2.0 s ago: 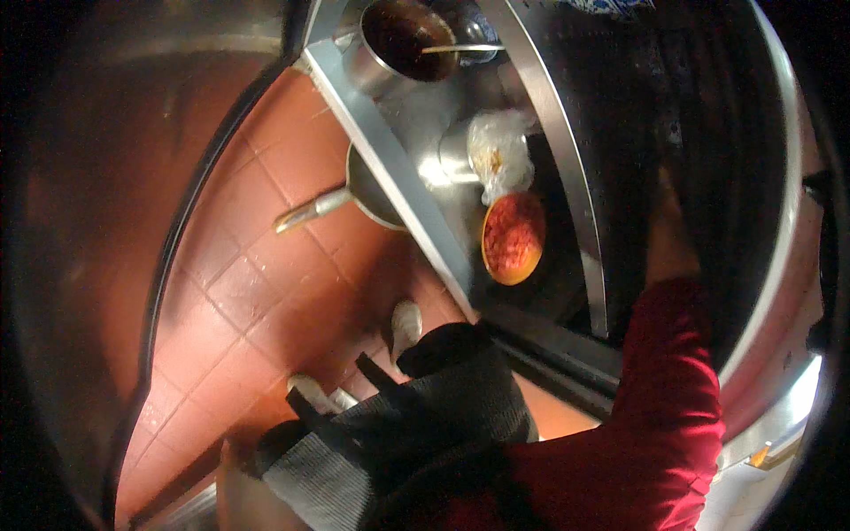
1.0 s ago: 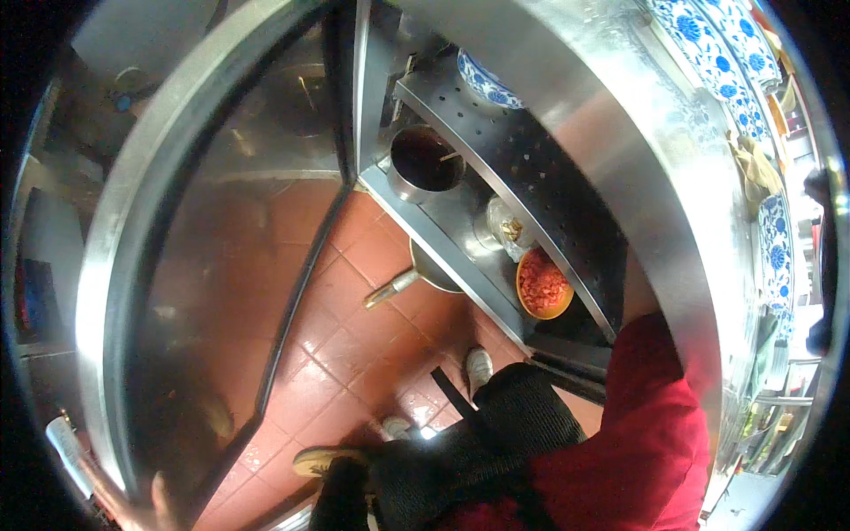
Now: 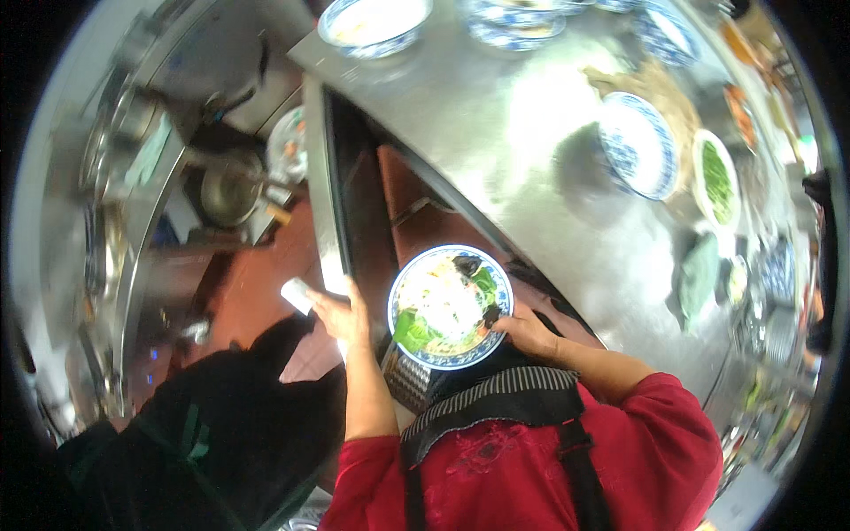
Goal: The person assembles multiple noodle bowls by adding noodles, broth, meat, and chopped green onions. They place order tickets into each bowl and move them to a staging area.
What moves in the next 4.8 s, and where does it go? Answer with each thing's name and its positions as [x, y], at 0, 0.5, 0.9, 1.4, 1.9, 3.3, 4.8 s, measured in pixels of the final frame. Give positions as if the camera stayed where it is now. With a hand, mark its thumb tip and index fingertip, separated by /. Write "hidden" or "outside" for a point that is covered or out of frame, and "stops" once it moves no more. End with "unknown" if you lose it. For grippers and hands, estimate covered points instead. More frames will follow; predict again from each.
blue-and-white bowl of noodles and vegetables: [450, 307] [655, 299] [689, 265] stops
white paper order ticket: [299, 295] [507, 313] [745, 301] [754, 293] [752, 314] [730, 254] [739, 248]
small steel bowl: hidden [770, 214] [770, 214] [775, 209] [791, 217] [714, 308] [714, 308]
left hand: [348, 280]/[306, 292] [502, 336]/[493, 317] [741, 316]/[754, 289] [755, 305]/[758, 289] [751, 325]/[755, 311] [726, 264]/[732, 249] [739, 252]/[740, 240]
right hand: [493, 329]/[478, 301] [682, 345]/[679, 318] [765, 292]/[755, 298] [773, 216]/[773, 220] [803, 233]/[802, 232] [738, 204]/[737, 206] [763, 174]/[757, 185]

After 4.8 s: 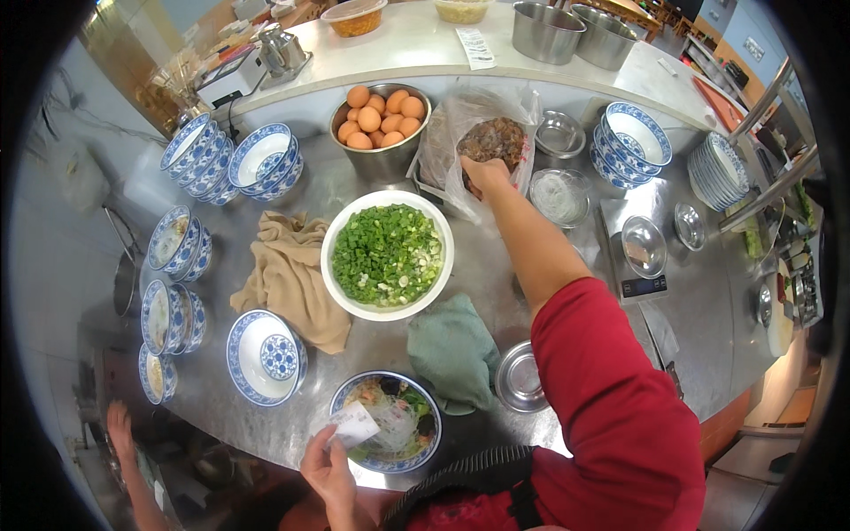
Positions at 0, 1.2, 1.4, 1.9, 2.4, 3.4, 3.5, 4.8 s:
white paper order ticket: [352, 425] [347, 428] [354, 437] [371, 472] [377, 495] [386, 492] [384, 492] [326, 492]
small steel bowl: [526, 377] [526, 377] [526, 377] [526, 377] [526, 377] [529, 384] [530, 385] [400, 435]
handful of cooked meat: hidden hidden [499, 159] [535, 360] [525, 396] [526, 396] [527, 396] [396, 454]
left hand: [338, 442]/[331, 428] [333, 445]/[327, 431] [337, 453]/[331, 440] [352, 487]/[346, 475] [364, 508]/[358, 496] [372, 505]/[367, 492] [371, 504]/[365, 491] [329, 505]/[306, 491]
right hand: [458, 160]/[471, 177] [484, 173]/[489, 171] [487, 160]/[491, 162] [526, 369]/[522, 355] [537, 397]/[535, 376] [553, 394]/[551, 385] [555, 390]/[554, 382] [385, 327]/[384, 291]

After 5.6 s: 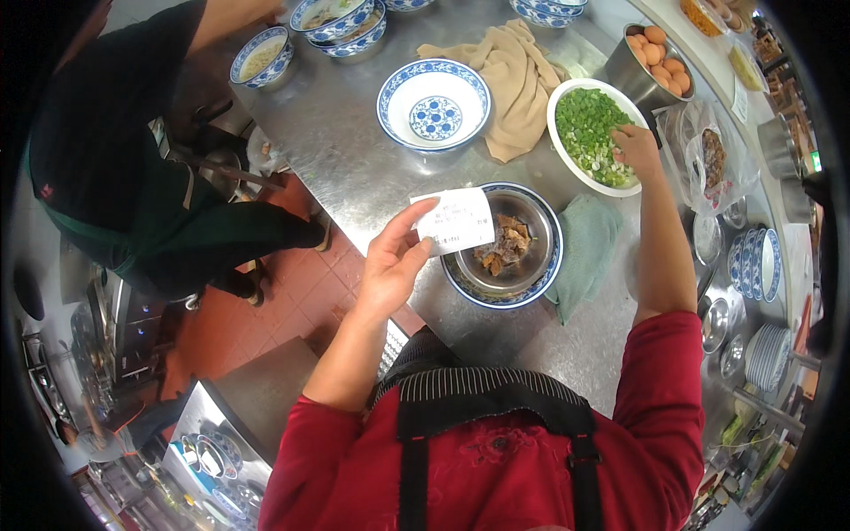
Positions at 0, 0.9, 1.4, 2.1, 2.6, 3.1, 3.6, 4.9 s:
blue-and-white bowl of noodles and vegetables: [502, 248] [502, 248] [502, 248] [502, 248] [502, 248] [502, 248] [492, 239] [279, 478]
white paper order ticket: [454, 220] [456, 229] [453, 228] [455, 217] [510, 221] [511, 228] [496, 230] [271, 482]
small steel bowl: [505, 240] [505, 240] [505, 240] [505, 240] [505, 240] [505, 240] [495, 232] [276, 471]
handful of cooked meat: [503, 244] [503, 244] [503, 244] [503, 244] [503, 244] [488, 239] [475, 235] [283, 468]
handful of chopped green onions: [619, 143] [523, 230] [520, 232] [516, 251] [516, 251] [516, 251] [513, 253] [287, 477]
left hand: [433, 245]/[433, 202] [427, 267]/[438, 209] [425, 263]/[434, 207] [431, 251]/[437, 197] [481, 244]/[494, 212] [458, 246]/[451, 203] [444, 277]/[446, 238] [294, 502]/[282, 486]
right hand: [612, 133]/[612, 133] [516, 246]/[510, 233] [516, 245]/[505, 231] [577, 176]/[570, 167] [608, 129]/[609, 124] [617, 131]/[616, 119] [630, 126]/[618, 124] [453, 369]/[474, 349]

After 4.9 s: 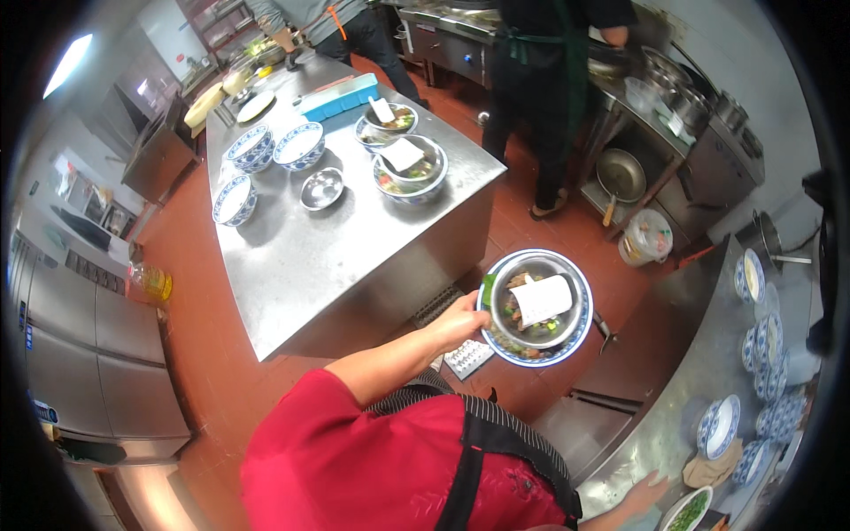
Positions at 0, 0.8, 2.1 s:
blue-and-white bowl of noodles and vegetables: [535, 308] [332, 208] [350, 201]
white paper order ticket: [542, 300] [321, 201] [340, 192]
small steel bowl: [537, 301] [323, 212] [344, 208]
handful of chopped green onions: [542, 324] [339, 213] [362, 201]
left hand: [489, 323]/[502, 299] [318, 208]/[315, 202] [349, 182]/[338, 185]
right hand: [654, 469]/[663, 476] [421, 115]/[425, 112] [393, 93]/[387, 94]

